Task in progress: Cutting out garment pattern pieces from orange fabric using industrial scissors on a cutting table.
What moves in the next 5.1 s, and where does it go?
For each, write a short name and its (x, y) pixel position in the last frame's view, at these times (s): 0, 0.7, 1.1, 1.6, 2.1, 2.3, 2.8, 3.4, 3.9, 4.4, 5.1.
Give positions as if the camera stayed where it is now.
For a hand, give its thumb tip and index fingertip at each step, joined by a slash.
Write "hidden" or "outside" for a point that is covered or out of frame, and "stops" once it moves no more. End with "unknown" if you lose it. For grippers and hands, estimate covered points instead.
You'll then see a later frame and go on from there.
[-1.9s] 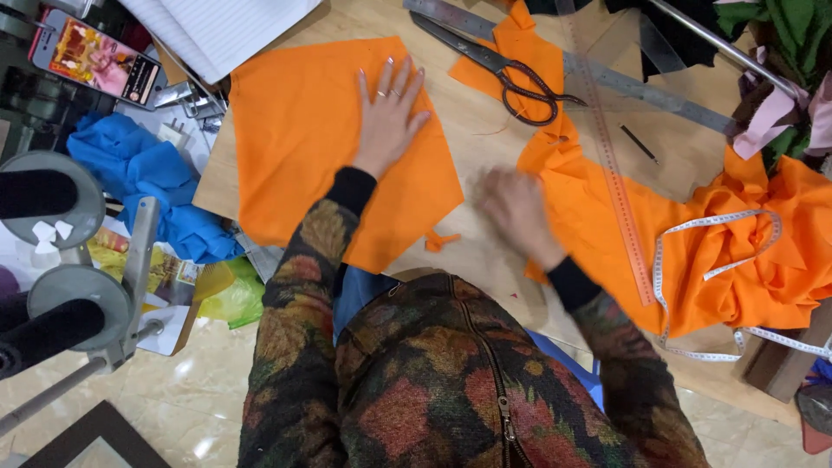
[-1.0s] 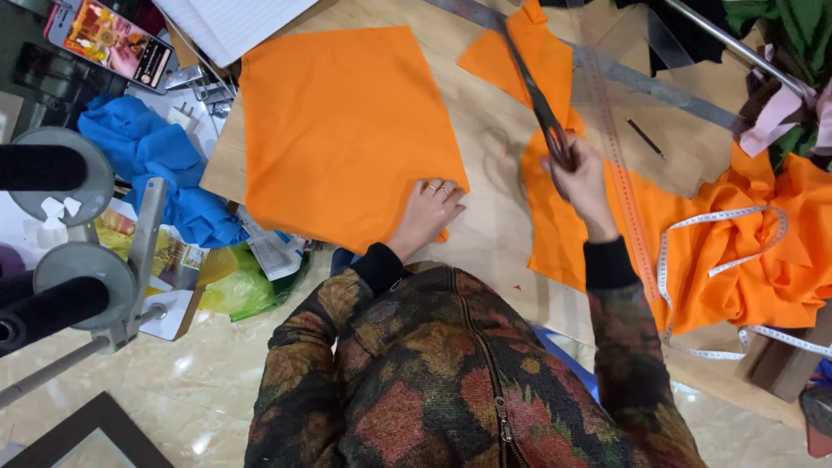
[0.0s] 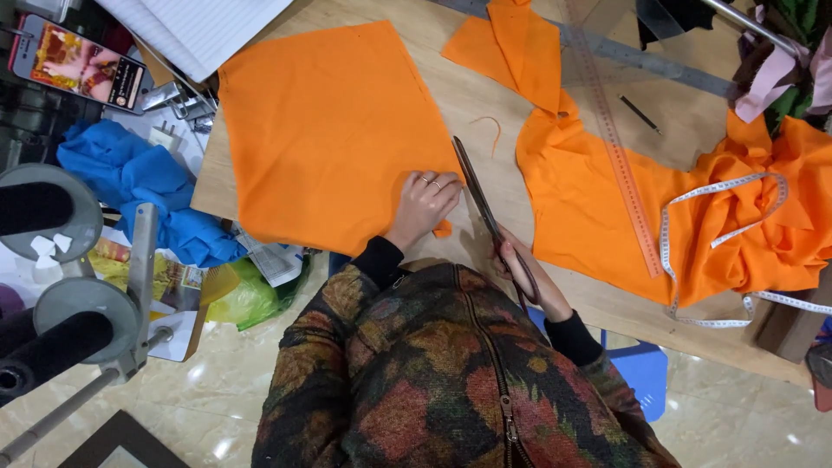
large black tailor's scissors: (491, 224) (478, 212) (479, 212) (467, 185) (470, 186) (468, 175) (462, 163) (462, 159) (455, 144) (456, 147) (451, 135)
right hand: (499, 242)/(485, 221) (476, 223)/(478, 203) (477, 222)/(478, 204) (470, 201)/(464, 197) (471, 197)/(463, 198) (473, 189)/(465, 195) (465, 175)/(460, 184) (464, 169)/(461, 186) (457, 153)/(454, 167) (452, 156)/(456, 168) (445, 146)/(450, 157)

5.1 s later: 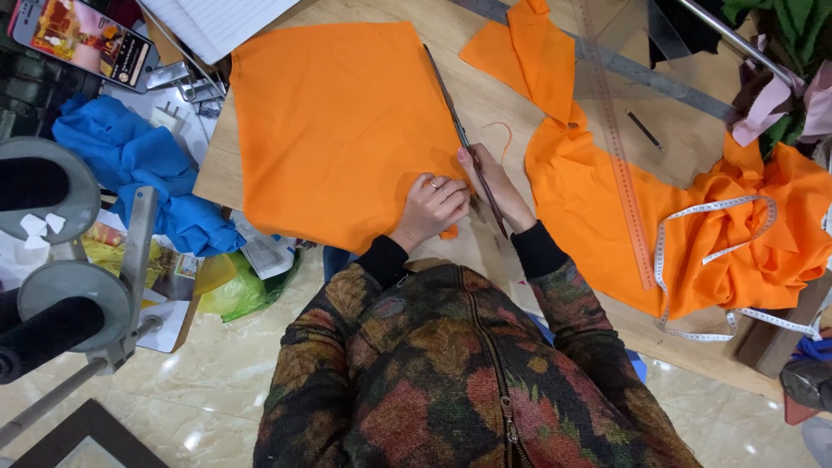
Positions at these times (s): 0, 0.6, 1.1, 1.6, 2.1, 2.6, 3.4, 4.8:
large black tailor's scissors: (463, 137) (460, 130) (461, 130) (462, 129) (461, 130) (459, 126) (616, 113) (675, 57)
left hand: (466, 192)/(461, 198) (466, 192)/(460, 200) (466, 191)/(459, 200) (466, 192)/(460, 199) (468, 191)/(460, 200) (466, 192)/(463, 199) (437, 196)/(435, 171) (483, 179)/(471, 147)
right hand: (457, 147)/(459, 159) (455, 141)/(456, 153) (455, 141)/(456, 154) (450, 141)/(456, 155) (453, 142)/(457, 155) (450, 136)/(456, 152) (603, 132)/(604, 139) (675, 93)/(695, 61)

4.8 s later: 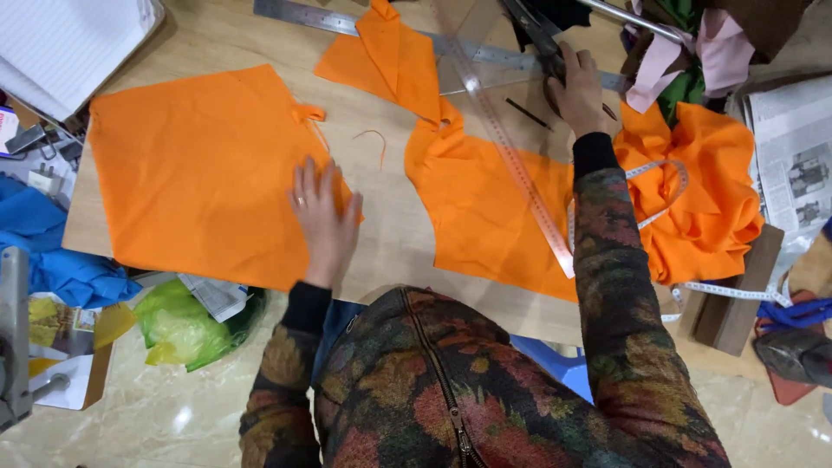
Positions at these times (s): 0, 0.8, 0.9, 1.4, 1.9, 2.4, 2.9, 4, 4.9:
large black tailor's scissors: (542, 42) (558, 74) stops
cut orange fabric panel: (214, 175) (204, 111) (208, 108) (223, 86) (206, 116) stops
large orange fabric sheet: (566, 208) (566, 208) (566, 208) (566, 208) (566, 208) (566, 208) (566, 208) (550, 240) (588, 238)
short black pencil: (528, 113) (518, 142) (537, 168) (772, 371) hidden hidden hidden hidden hidden
clear red ruler: (507, 149) (507, 149) (507, 149) (507, 149) (507, 149) (507, 149) (506, 160) (564, 65) (564, 65)
white measuring tape: (637, 172) (637, 172) (637, 172) (637, 172) (637, 172) (637, 172) (637, 172) (637, 172) (768, 258)
left hand: (355, 194)/(334, 164) (296, 131)/(262, 99) (297, 126)/(269, 96) (346, 146)/(326, 126) (456, 183)/(428, 165) (424, 181)/(418, 163) (456, 205)/(458, 190) (493, 184)/(493, 174) (481, 175)/(489, 155)
right hand: (553, 77)/(560, 43) (518, 144)/(524, 139) (540, 176)/(538, 164) (776, 378)/(776, 373) (804, 411)/(821, 403) (817, 400)/outside (564, 277)/(574, 260) (545, 222)/(558, 179) outside

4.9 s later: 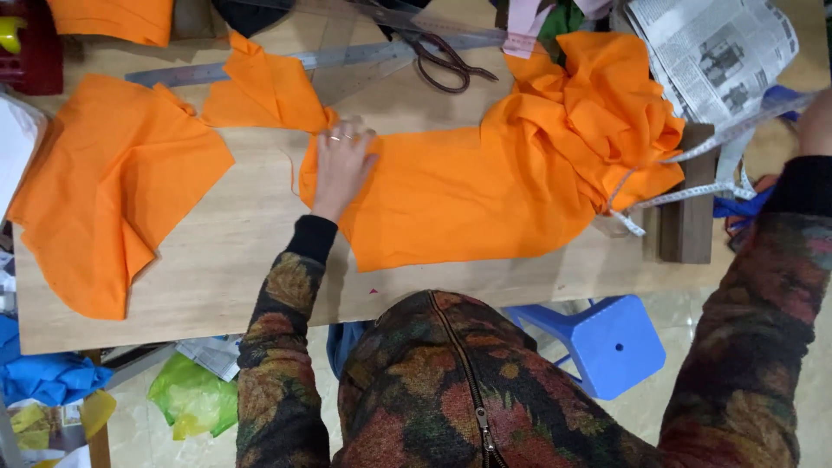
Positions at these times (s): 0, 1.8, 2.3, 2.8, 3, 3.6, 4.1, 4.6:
large orange fabric sheet: (501, 182) (510, 47) (463, 145) (457, 168) (451, 166) (440, 163) (436, 154) (429, 154)
white measuring tape: (709, 146) (689, 174) stops
left hand: (376, 155)/(373, 134) (26, 42)/(23, 39) (210, 239)/(220, 212) (197, 282)/(220, 273) (223, 301)/(221, 269) (224, 87)/(210, 69) (174, 79)/(193, 75) outside
right hand: (790, 88)/(813, 59) (663, 145)/(668, 150) (590, 259)/(584, 244) (578, 286)/(580, 276) (556, 284)/(566, 261) (418, 126)/(414, 104) (434, 134)/(432, 107) (452, 46)/(446, 15)

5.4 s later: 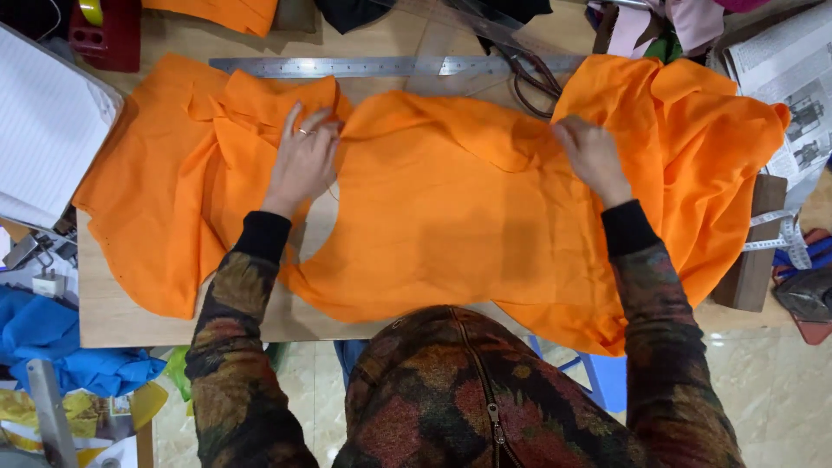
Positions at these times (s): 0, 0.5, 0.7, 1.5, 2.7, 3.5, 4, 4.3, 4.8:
large black tailor's scissors: (510, 56) (513, 37) (526, 23) (502, 25) (519, 17) stops
large orange fabric sheet: (533, 214) (518, 215) (518, 206) (505, 205) (521, 200) (520, 188) (532, 186) stops
long steel ruler: (397, 66) (397, 66) (409, 41) (433, 3) (457, 31) stops
clear plastic set square: (449, 68) (449, 68) (459, 66) (423, 21) (420, 17) (420, 17) hidden hidden hidden
left hand: (341, 138)/(335, 141) (329, 158)/(330, 164) (328, 152)/(330, 156) (330, 132)/(327, 131) (306, 80)/(305, 80) (393, 140)/(383, 103) (388, 295)/(365, 259) (385, 299)/(359, 265) (399, 257)/(367, 228)
right hand: (551, 127)/(553, 129) (543, 79)/(531, 48) (551, 55)/(547, 27) (481, 46)/(477, 42) (691, 49)/(689, 48) (565, 122)/(586, 100) (554, 242)/(572, 222) (558, 269)/(576, 248) (553, 260)/(574, 236)

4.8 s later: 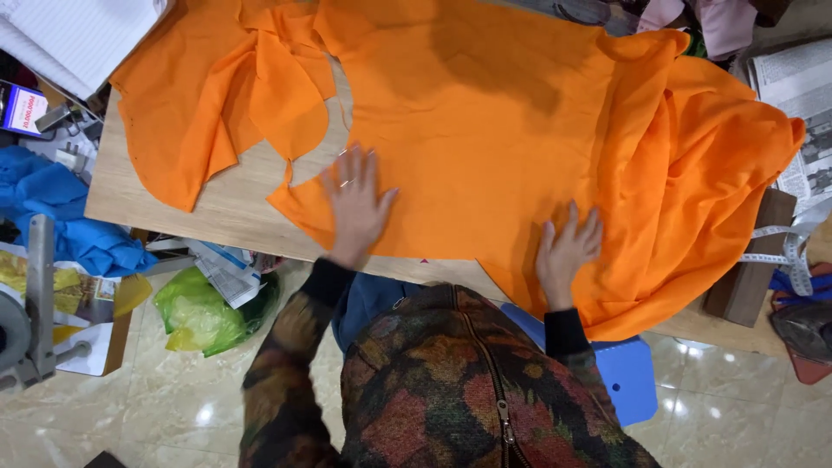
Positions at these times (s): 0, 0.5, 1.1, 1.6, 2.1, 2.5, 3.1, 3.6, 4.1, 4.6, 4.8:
cut orange fabric panel: (189, 97) (189, 97) (189, 97) (189, 97) (189, 97) (189, 97) (189, 97) (190, 93) (395, 140) (442, 166) (439, 166)
large orange fabric sheet: (539, 149) (539, 149) (526, 137) (509, 111) (531, 149) (531, 153) (571, 143) stops
left hand: (398, 188)/(373, 154) (300, 38)/outside outside outside (415, 129)/(412, 88) (417, 136)/(410, 94) (176, 122)/(118, 121) (81, 109)/(77, 114) (504, 183)/(518, 161) (409, 180)/(414, 157) (422, 187)/(427, 161)
right hand: (548, 221)/(573, 201) (509, 173)/(528, 159) (506, 171)/(525, 158) (507, 169)/(526, 156) (518, 173)/(538, 156) (573, 196)/(594, 181) (528, 178)/(542, 160) (507, 177)/(522, 155) (549, 186)/(528, 143) (523, 189)/(554, 179) (488, 179)/(512, 157)

